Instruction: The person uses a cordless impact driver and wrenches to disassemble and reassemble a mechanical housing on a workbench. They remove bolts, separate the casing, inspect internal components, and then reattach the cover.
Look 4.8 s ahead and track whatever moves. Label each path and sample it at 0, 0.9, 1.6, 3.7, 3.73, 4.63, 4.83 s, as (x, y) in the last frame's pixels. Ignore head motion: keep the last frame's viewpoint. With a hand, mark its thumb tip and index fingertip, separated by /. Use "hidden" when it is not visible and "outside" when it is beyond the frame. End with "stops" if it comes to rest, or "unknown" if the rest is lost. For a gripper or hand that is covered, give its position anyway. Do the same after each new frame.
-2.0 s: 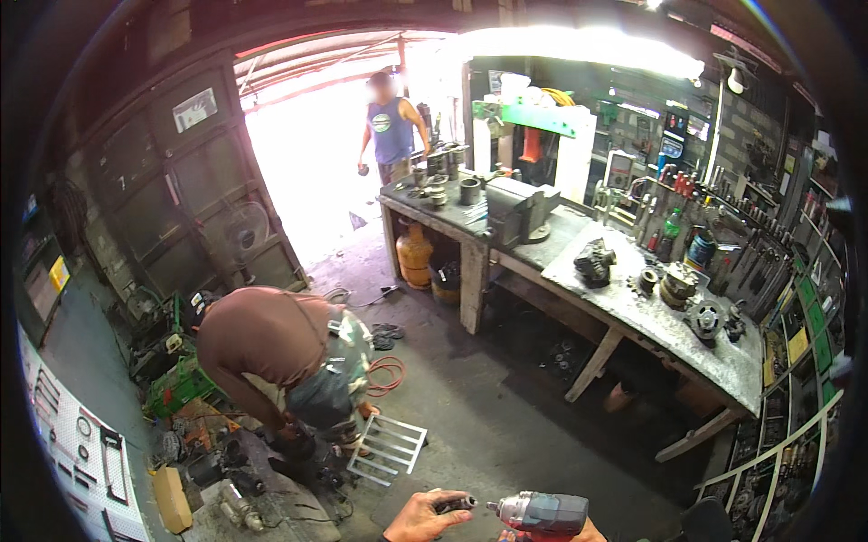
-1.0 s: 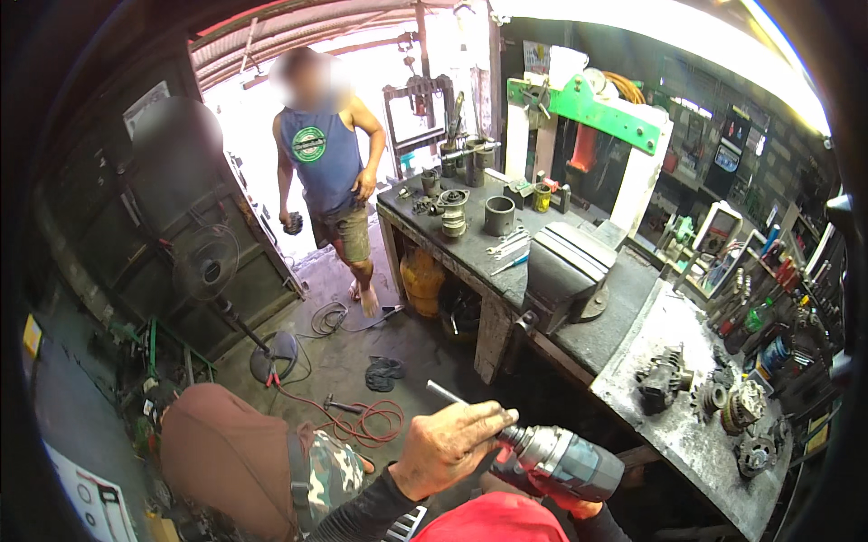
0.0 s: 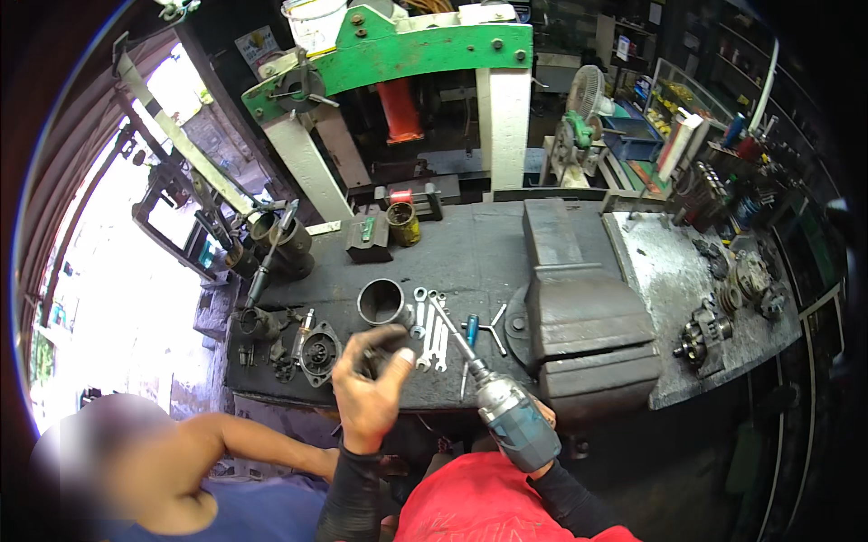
cordless impact driver: (517, 424) (513, 338) (518, 334) (494, 347) stops
long socket extension: (454, 332) (509, 266) (523, 260) hidden hidden hidden hidden
gray metal housing: (321, 355) (343, 370) (351, 373) hidden hidden hidden hidden
small steel bit: hidden hidden hidden outside outside (347, 538) outside
left hand: (408, 359)/(398, 335) (323, 341)/(315, 332) (335, 342)/(330, 333) (503, 518)/(513, 511) (509, 526)/(519, 519) (479, 524)/(483, 526) (447, 503)/(451, 504)
right hand: (486, 417)/(485, 395) (513, 347)/(523, 326) (504, 366)/(546, 362) outside outside (355, 537)/(352, 533) outside

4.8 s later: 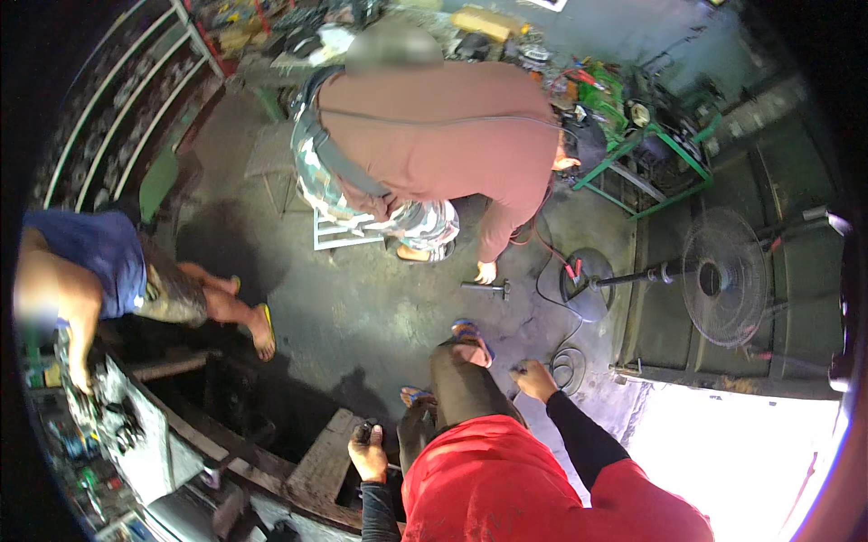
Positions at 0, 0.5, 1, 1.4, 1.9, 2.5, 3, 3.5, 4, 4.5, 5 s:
small steel bit: (518, 370) (505, 330) (373, 299) (264, 260) (169, 154) (61, 227) (38, 304) hidden hidden hidden hidden
left hand: (378, 427)/(375, 424) (406, 448)/(404, 447) (340, 415)/(339, 415) (253, 382)/(252, 381) (206, 331)/(206, 332) (148, 306)/(150, 307) (94, 361)/(97, 365) (84, 335)/(87, 338) (79, 314)/(82, 316) (142, 199)/(150, 196) (165, 180)/(176, 175)
right hand: (510, 375)/(514, 376) (500, 336)/(499, 334) (368, 310)/(364, 306) (259, 269)/(263, 265) (163, 151)/(164, 154) (60, 229)/(61, 233) (38, 305)/(40, 307) unknown

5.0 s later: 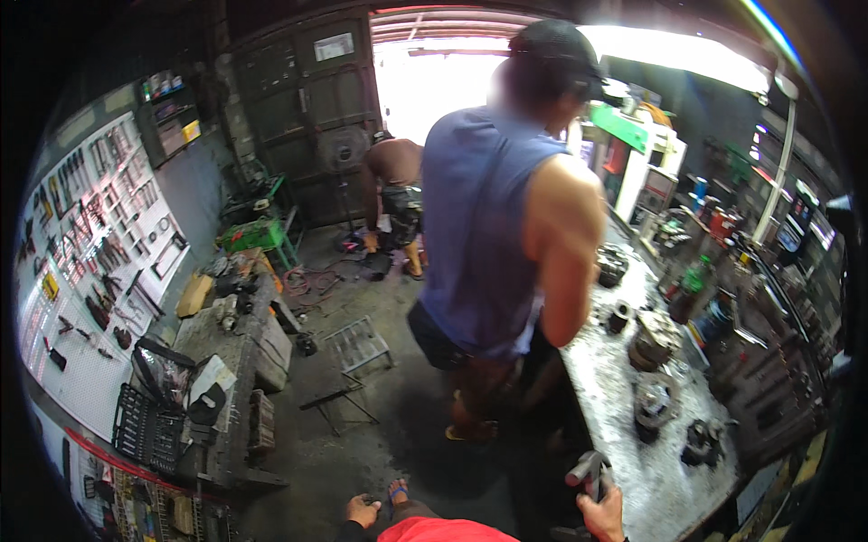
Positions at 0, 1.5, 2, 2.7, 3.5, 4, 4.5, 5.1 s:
claw hammer with blue grip: (593, 485) hidden hidden (476, 224) (500, 153) (508, 127) (510, 124) (508, 133)
left hand: (379, 503)/(368, 498) (389, 265)/(391, 265) (412, 217)/(414, 217) (505, 150)/(507, 151) (510, 160)/(512, 159) stops
right hand: (578, 496)/(585, 484) (562, 307)/(570, 313) (577, 317)/(587, 319) (464, 240)/(469, 249) (491, 168)/(496, 176) (502, 147)/(508, 146) (507, 141)/(512, 142) (505, 149)/(511, 149)

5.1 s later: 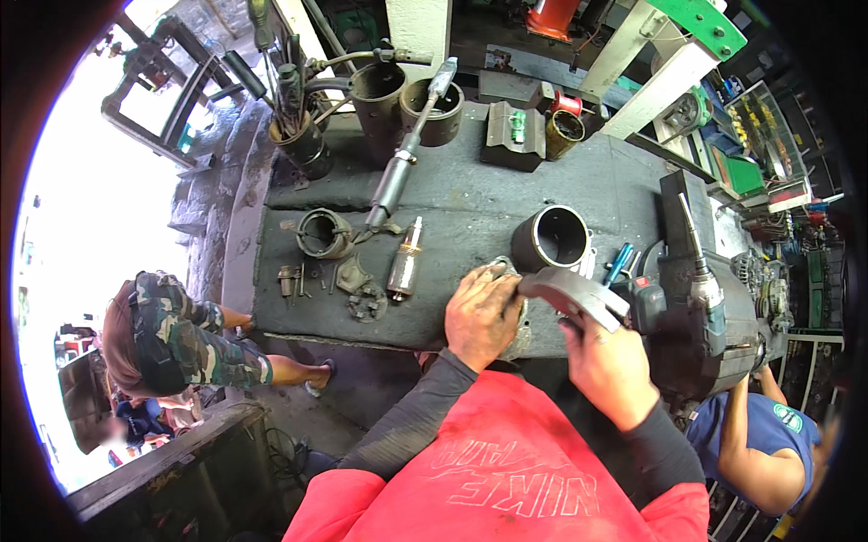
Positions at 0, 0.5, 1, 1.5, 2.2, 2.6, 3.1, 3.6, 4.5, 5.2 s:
cordless impact driver: (694, 309) (694, 309) (694, 309) (711, 287) (707, 361) (693, 314) (678, 320) (721, 362) (691, 337) (766, 293)
long socket extension: (690, 228) (690, 228) (690, 228) (696, 192) (575, 311) (545, 292) (538, 293) (561, 307) (547, 292) (527, 303)
claw hammer with blue grip: (576, 305) (576, 347) (574, 330) stops
gray metal housing: (510, 318) (507, 319) (507, 320) (511, 319) (510, 309) (499, 292) (490, 303) (509, 313) (504, 310) (506, 320)
left hand: (519, 293)/(516, 279) (522, 296)/(519, 283) (516, 296)/(514, 287) (520, 294)/(518, 284) (527, 296)/(526, 284) (533, 300)/(531, 282) (527, 310)/(512, 258) (519, 322)/(502, 263) (518, 319)/(501, 257) (508, 305)/(514, 288)
right hand: (573, 332)/(583, 308) (559, 339)/(569, 321) (642, 344)/(662, 339) (699, 276)/(703, 263) (670, 401)/(676, 366) (669, 369)/(666, 335) (684, 383)/(662, 333) (698, 403)/(695, 357) (672, 413)/(665, 379) (717, 321)/(725, 287)

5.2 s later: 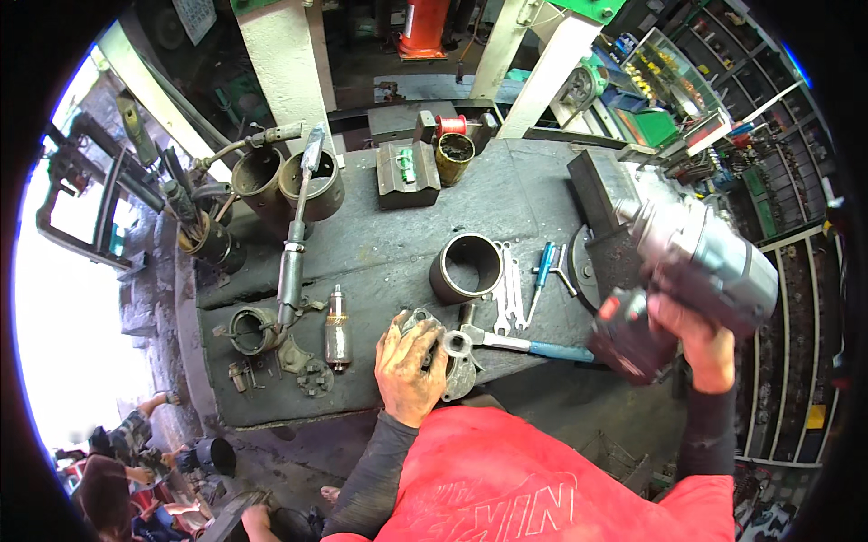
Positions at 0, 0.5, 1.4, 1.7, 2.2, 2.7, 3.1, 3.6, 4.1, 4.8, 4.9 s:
cordless impact driver: (694, 271) (582, 164) (560, 161) stops
long socket extension: (454, 344) (387, 359) (395, 351) (412, 349) (409, 328) (434, 317) (445, 333) (455, 320) (454, 322) (434, 337) (434, 333)
claw hammer with blue grip: (513, 344) (513, 344) (513, 344) (513, 344) (524, 353) (644, 372) (534, 332) (562, 331) (761, 215) (533, 327) (545, 314)
left hand: (440, 348)/(439, 331) (425, 349)/(422, 335) (426, 344)/(424, 332) (443, 343)/(425, 318) (441, 335)/(434, 324) (452, 330)/(434, 318) (457, 327)/(440, 318) (461, 331)/(444, 320) (457, 333)/(444, 316) (445, 339)/(435, 321) (440, 340)/(432, 322)
right hand: (650, 306)/(651, 267) (544, 168)/(547, 152) (534, 175)/(539, 161) (518, 305)/(523, 280) (503, 351)/(506, 332) (619, 387)/(620, 365) (526, 358)/(526, 320) (563, 365)/(550, 328) (593, 349)/(581, 287) (535, 365)/(532, 326) (537, 360)/(535, 321)

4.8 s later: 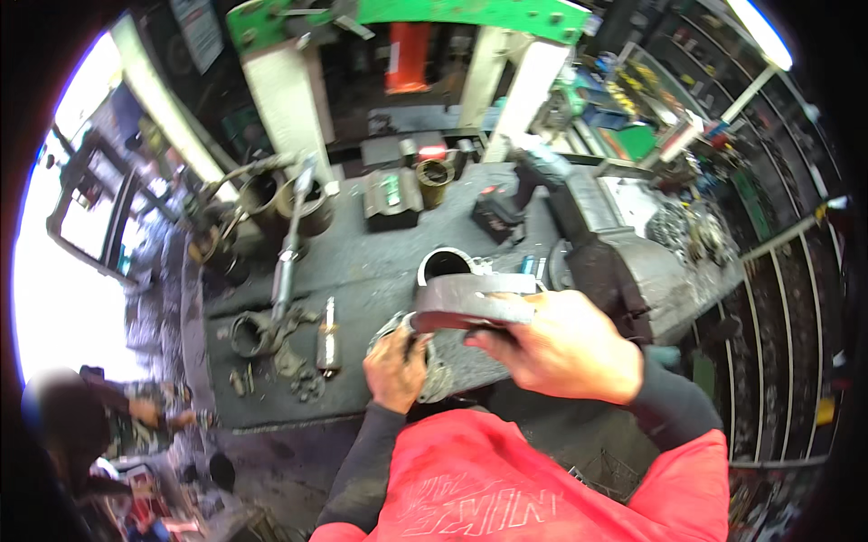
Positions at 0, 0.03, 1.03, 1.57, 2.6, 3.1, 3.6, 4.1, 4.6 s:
long socket extension: (412, 336) (413, 333) (344, 333) hidden (321, 355) (324, 344) (366, 305) (374, 304) (397, 306)
claw hammer with blue grip: (477, 306) (489, 295) (523, 310) stops
gray metal housing: (427, 369) (429, 370) (414, 366) (396, 332) (418, 364) stops
red-handled screwdriver: hidden hidden hidden hidden hidden (663, 194) (755, 267) (653, 314) (451, 292)
left hand: (423, 339)/(413, 322) (419, 340)/(411, 323) (377, 334)/(366, 329) (345, 313)/(309, 327) (346, 338)/(330, 356) (353, 329)/(329, 341) (392, 302)/(372, 294) (403, 302)/(378, 295) (425, 309)/(402, 291)
right hand: (485, 343)/(483, 310) (489, 340)/(486, 306) (509, 352)/(504, 334) (713, 266)/(708, 267) (651, 178)/(654, 177) (673, 191)/(671, 195) (769, 263)/(756, 267) (661, 342)/(649, 290) (482, 283)/(473, 260)

